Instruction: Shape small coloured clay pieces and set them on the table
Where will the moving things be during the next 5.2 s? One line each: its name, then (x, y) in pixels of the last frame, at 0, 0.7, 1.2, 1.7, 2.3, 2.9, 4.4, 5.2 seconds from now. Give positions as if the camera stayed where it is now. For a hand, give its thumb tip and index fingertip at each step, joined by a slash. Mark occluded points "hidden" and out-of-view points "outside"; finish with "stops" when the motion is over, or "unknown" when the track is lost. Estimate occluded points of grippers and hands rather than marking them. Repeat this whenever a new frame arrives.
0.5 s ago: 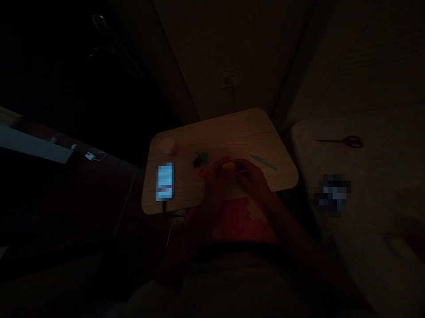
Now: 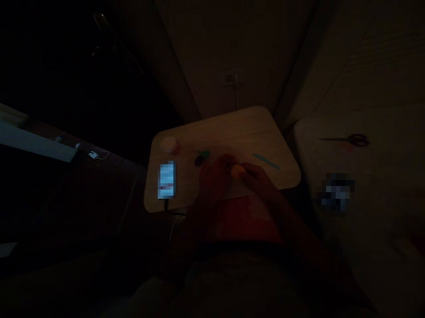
left hand: (213, 155)/(228, 156) (240, 165)/(239, 173) (241, 169)/(236, 168) (240, 169)/(237, 173) (237, 168)/(236, 170) (235, 167)/(232, 174) (240, 176)/(238, 163) (234, 175)/(239, 169)
right hand: (237, 172)/(235, 175) (239, 168)/(240, 175) (239, 168)/(237, 169) (240, 168)/(239, 173) (234, 176)/(233, 172) (234, 178)/(239, 186) (241, 170)/(240, 164) (238, 175)/(232, 170)

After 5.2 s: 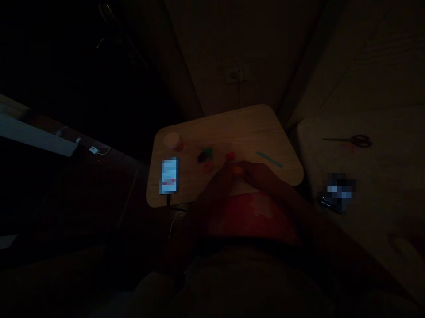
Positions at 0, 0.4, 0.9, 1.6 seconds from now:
right hand: (240, 173)/(234, 168) (241, 174)/(236, 174) (243, 162)/(246, 174) (239, 173)/(239, 180)

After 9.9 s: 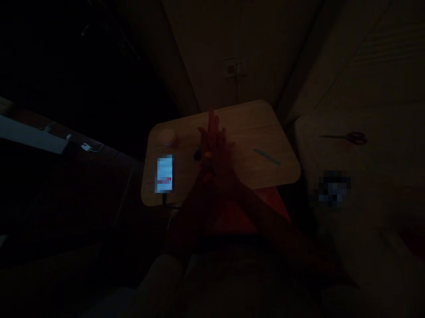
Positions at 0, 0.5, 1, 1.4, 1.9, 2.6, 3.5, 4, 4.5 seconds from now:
orange clay piece: (207, 155) (220, 146) (231, 138) (233, 145) (226, 152) hidden hidden (238, 149) (216, 159)
left hand: (216, 144)/(213, 129) (213, 134)/(234, 122) (235, 140)/(240, 144) (237, 140)/(234, 155) (222, 142)/(220, 141) (225, 140)/(234, 147) (200, 123)/(211, 111) (233, 142)/(245, 135) (220, 143)/(226, 123)
right hand: (192, 175)/(204, 133) (232, 114)/(241, 84) (277, 117)/(251, 108) (234, 142)/(234, 145) (223, 156)/(222, 149) (240, 139)/(240, 131) (184, 189)/(220, 129) unknown

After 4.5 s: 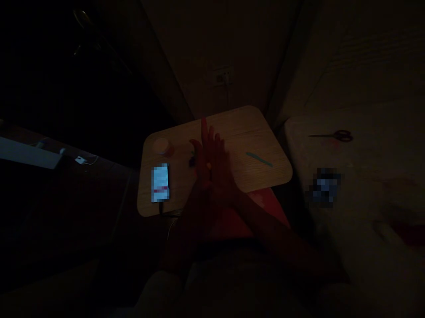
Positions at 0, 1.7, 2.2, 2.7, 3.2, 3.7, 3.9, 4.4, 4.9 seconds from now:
orange clay piece: (209, 165) (238, 159) (206, 168) (228, 163) (227, 160) (224, 157) (221, 164) (222, 169) (214, 173)
right hand: (188, 177)/(205, 135) (236, 124)/(241, 103) (196, 181)/(207, 142) (237, 127)/(236, 97) (257, 120)/(236, 114) (226, 152)/(228, 152) (222, 170)/(222, 161) (221, 177)/(218, 172) (221, 170)/(222, 188)

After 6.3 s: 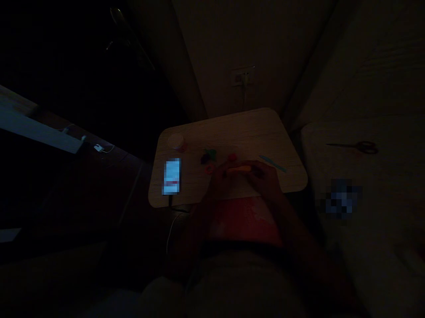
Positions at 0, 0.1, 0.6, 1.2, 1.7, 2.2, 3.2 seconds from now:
orange clay piece: (240, 169) (239, 170) (239, 172) (240, 177) (245, 173) (254, 162) (248, 172)
left hand: (238, 170)/(238, 167) (238, 171)/(237, 169) (236, 172)/(235, 169) (242, 176)/(243, 176) (248, 176)/(244, 178) (241, 174)/(243, 173) (248, 175)/(250, 166)
right hand: (244, 172)/(242, 166) (244, 172)/(242, 168) (240, 175)/(239, 169) (243, 176)/(240, 179) (252, 164)/(252, 173) (254, 163)/(246, 157) (242, 175)/(246, 175)

